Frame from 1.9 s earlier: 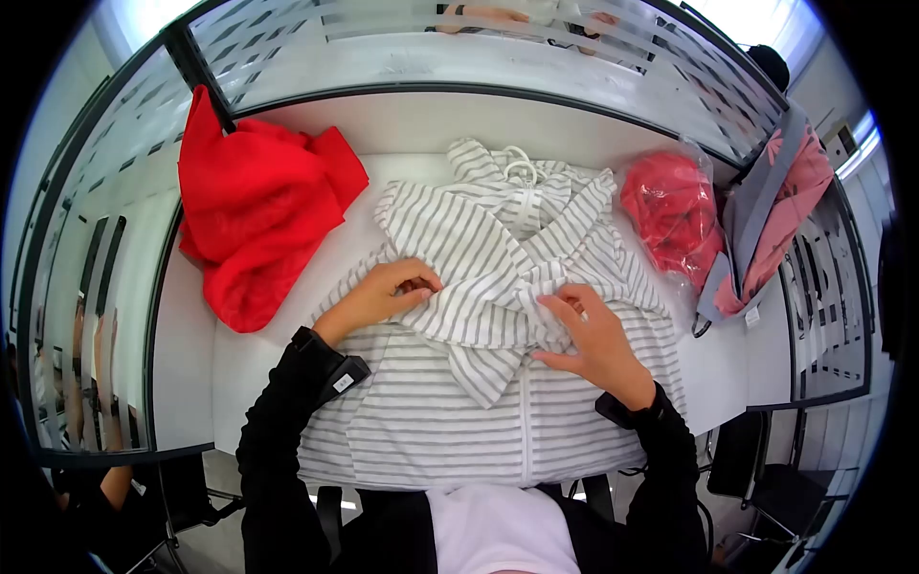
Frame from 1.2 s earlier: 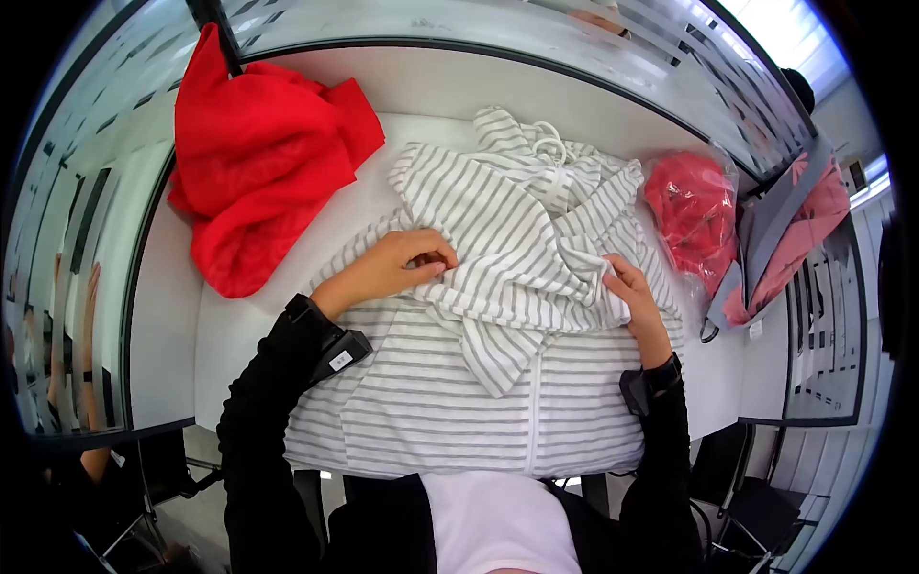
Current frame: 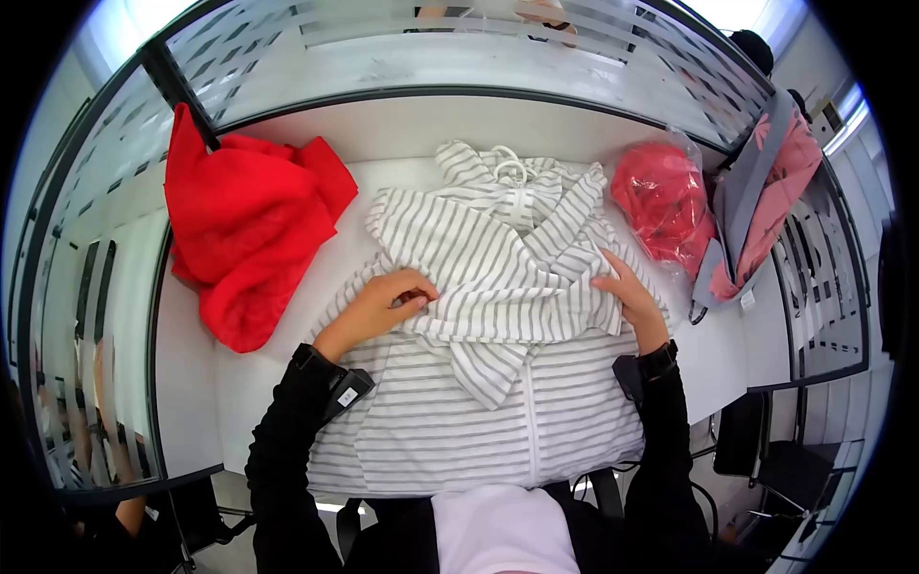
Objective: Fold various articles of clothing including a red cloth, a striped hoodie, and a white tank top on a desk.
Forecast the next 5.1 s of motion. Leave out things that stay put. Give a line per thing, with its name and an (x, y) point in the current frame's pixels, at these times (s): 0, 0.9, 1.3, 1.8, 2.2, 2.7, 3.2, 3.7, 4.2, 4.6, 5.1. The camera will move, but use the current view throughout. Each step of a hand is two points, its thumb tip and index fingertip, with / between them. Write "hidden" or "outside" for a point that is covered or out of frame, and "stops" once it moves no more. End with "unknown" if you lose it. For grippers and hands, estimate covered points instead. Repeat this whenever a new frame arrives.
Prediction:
left hand: (422, 303)/(432, 298) (421, 305)/(431, 299) (416, 306)/(426, 301) (415, 303)/(423, 301) (423, 319)/(428, 300) (415, 337)/(432, 312) (412, 333)/(429, 315) stops
right hand: (593, 281)/(587, 251) (677, 359)/(673, 345) (676, 320)/(669, 299) (593, 280)/(578, 264) (604, 270)/(594, 260) stops

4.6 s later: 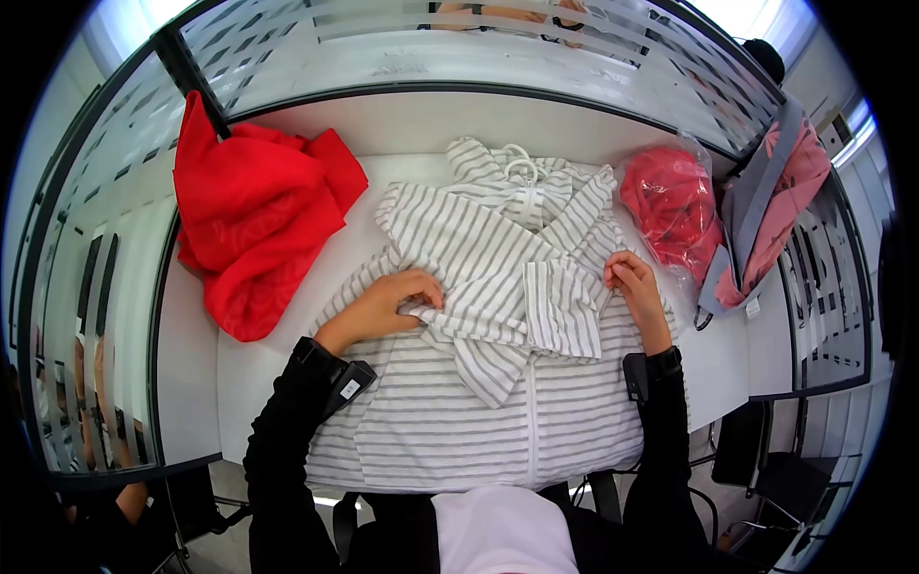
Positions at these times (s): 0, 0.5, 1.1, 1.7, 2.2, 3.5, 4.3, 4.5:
white and gray striped hoodie: (491, 330) (491, 331) (491, 329) (482, 349) (481, 361) (462, 407) stops
left hand: (418, 323)/(435, 307) (418, 322)/(435, 306) (415, 324)/(434, 307) (415, 323)/(434, 308) (405, 341)/(433, 316) (290, 450)/(289, 441) (332, 541)/(338, 537) (397, 541)/(397, 537)
right hand: (615, 266)/(608, 265) (614, 266)/(607, 264) (613, 267)/(605, 265) (613, 265)/(603, 263) (611, 264)/(603, 260) (518, 351)/(510, 354) (321, 378)/(338, 385) (350, 324)/(375, 334)

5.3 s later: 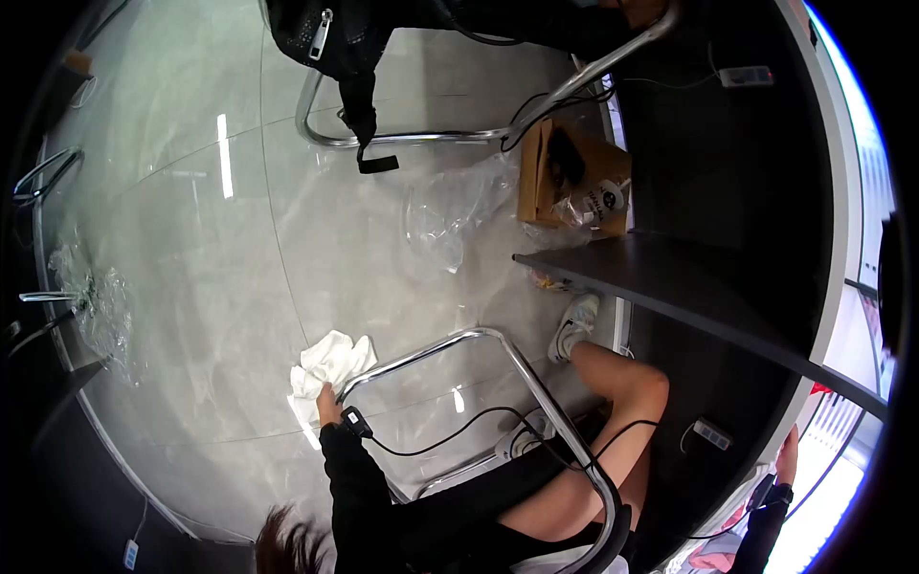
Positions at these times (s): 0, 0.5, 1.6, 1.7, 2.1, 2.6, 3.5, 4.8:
white tank top: (330, 369) (331, 371) (338, 379) (350, 390) (660, 445) hidden (822, 398) (837, 382)
left hand: (330, 382)/(327, 379) (338, 394)/(344, 397) (351, 384)/(351, 394) (379, 364)/(374, 367) (694, 457)/(686, 438) unknown
right hand: (789, 430)/(783, 421) (787, 427)/(786, 414) (782, 429)/(775, 430) (791, 424)/(777, 443) (787, 437)/(776, 442) (748, 567)/(778, 537) (726, 562)/(731, 553) (720, 526)/(729, 515)

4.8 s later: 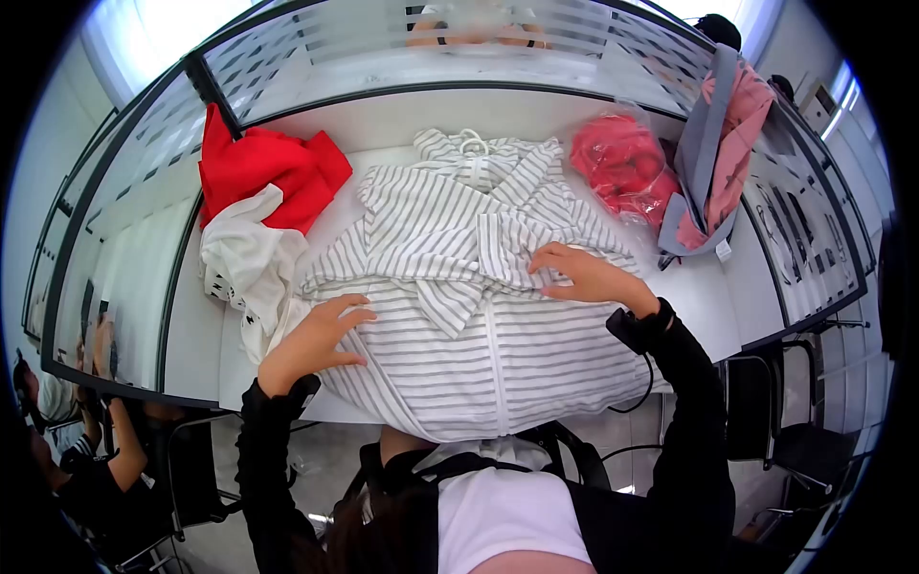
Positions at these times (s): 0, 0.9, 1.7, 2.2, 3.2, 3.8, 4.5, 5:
white and gray striped hoodie: (474, 294) (474, 294) (480, 281) (474, 257) (475, 299) (470, 283) (468, 297) (466, 290)
left hand: (362, 361)/(371, 321) (347, 354)/(349, 329) (428, 129)/(428, 126) (352, 43)/(364, 27) (381, 196)/(395, 183) (380, 153)/(387, 142) (312, 406)/(320, 412) (391, 159)/(393, 151)
right hand: (547, 296)/(533, 273) (627, 265)/(614, 249) (509, 145)/(516, 136) (534, 56)/(543, 60) (567, 185)/(557, 172) (538, 150)/(533, 135) (520, 177)/(516, 146) (526, 179)/(523, 154)

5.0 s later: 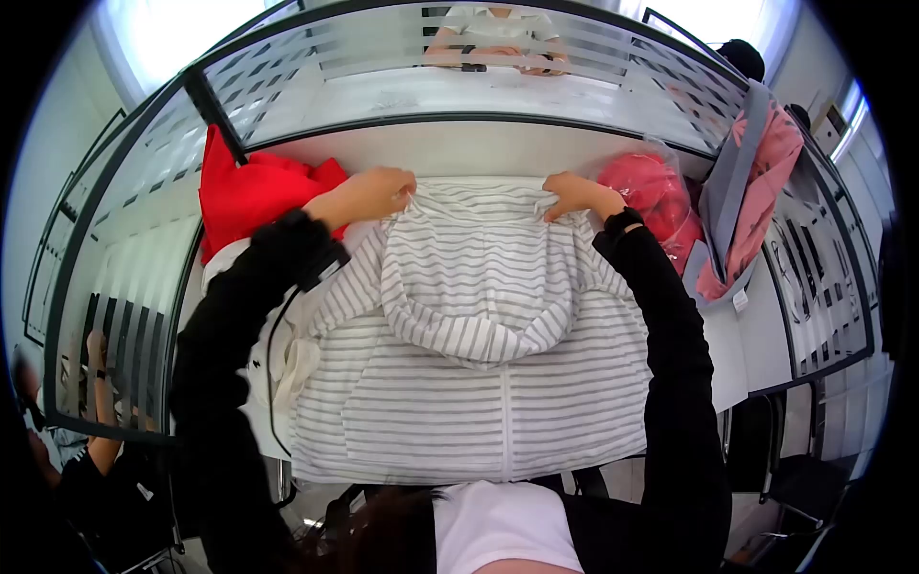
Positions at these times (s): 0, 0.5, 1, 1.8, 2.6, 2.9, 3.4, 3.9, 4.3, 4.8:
white and gray striped hoodie: (478, 333) (484, 314) (483, 290) (473, 313) (467, 354) (468, 366) (477, 391) (468, 293) (476, 290) (468, 296)
left hand: (407, 202)/(409, 192) (406, 175)/(405, 151) (368, 305)/(375, 298) (345, 300)/(349, 266) (386, 492)/(417, 453) (381, 459)/(424, 443) (394, 500)/(420, 487) (400, 222)/(396, 224) (395, 227)/(392, 203) (412, 371)/(429, 313)
right hand: (547, 221)/(544, 192) (557, 167)/(552, 148) (601, 242)/(599, 236) (537, 354)/(539, 314) (503, 317)/(489, 271) (550, 476)/(504, 451) (544, 473)/(541, 461) (526, 211)/(528, 217) (525, 217)/(535, 205) (504, 350)/(476, 297)

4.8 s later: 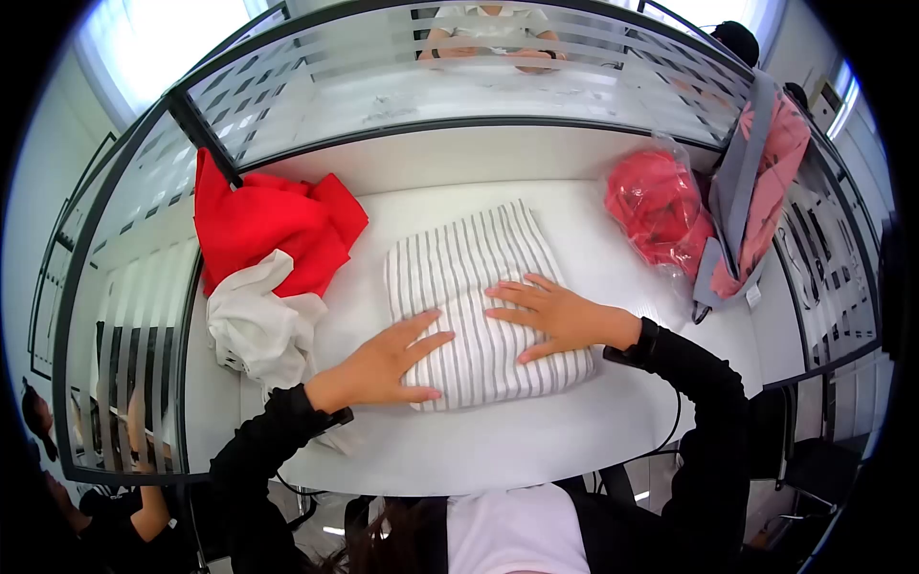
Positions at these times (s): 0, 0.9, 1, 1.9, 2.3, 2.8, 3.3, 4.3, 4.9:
white and gray striped hoodie: (485, 313) (476, 343) (471, 349) (466, 353) (479, 342) (456, 349) (407, 374) (149, 378) (158, 379)
left hand: (434, 396)/(447, 335) (385, 326)/(395, 327) (382, 333)/(394, 337) (428, 366)/(426, 315) (463, 332)/(461, 341) (439, 356)/(440, 336) (377, 388)/(383, 368) (145, 421)/(136, 400) (242, 424)/(216, 395)
right hand: (526, 366)/(494, 314) (543, 283)/(536, 278) (527, 284)/(523, 280) (508, 368)/(490, 303) (518, 323)/(539, 260) (536, 289)/(535, 262) (545, 288)/(541, 267) (558, 299)/(548, 292) (552, 306)/(544, 306)

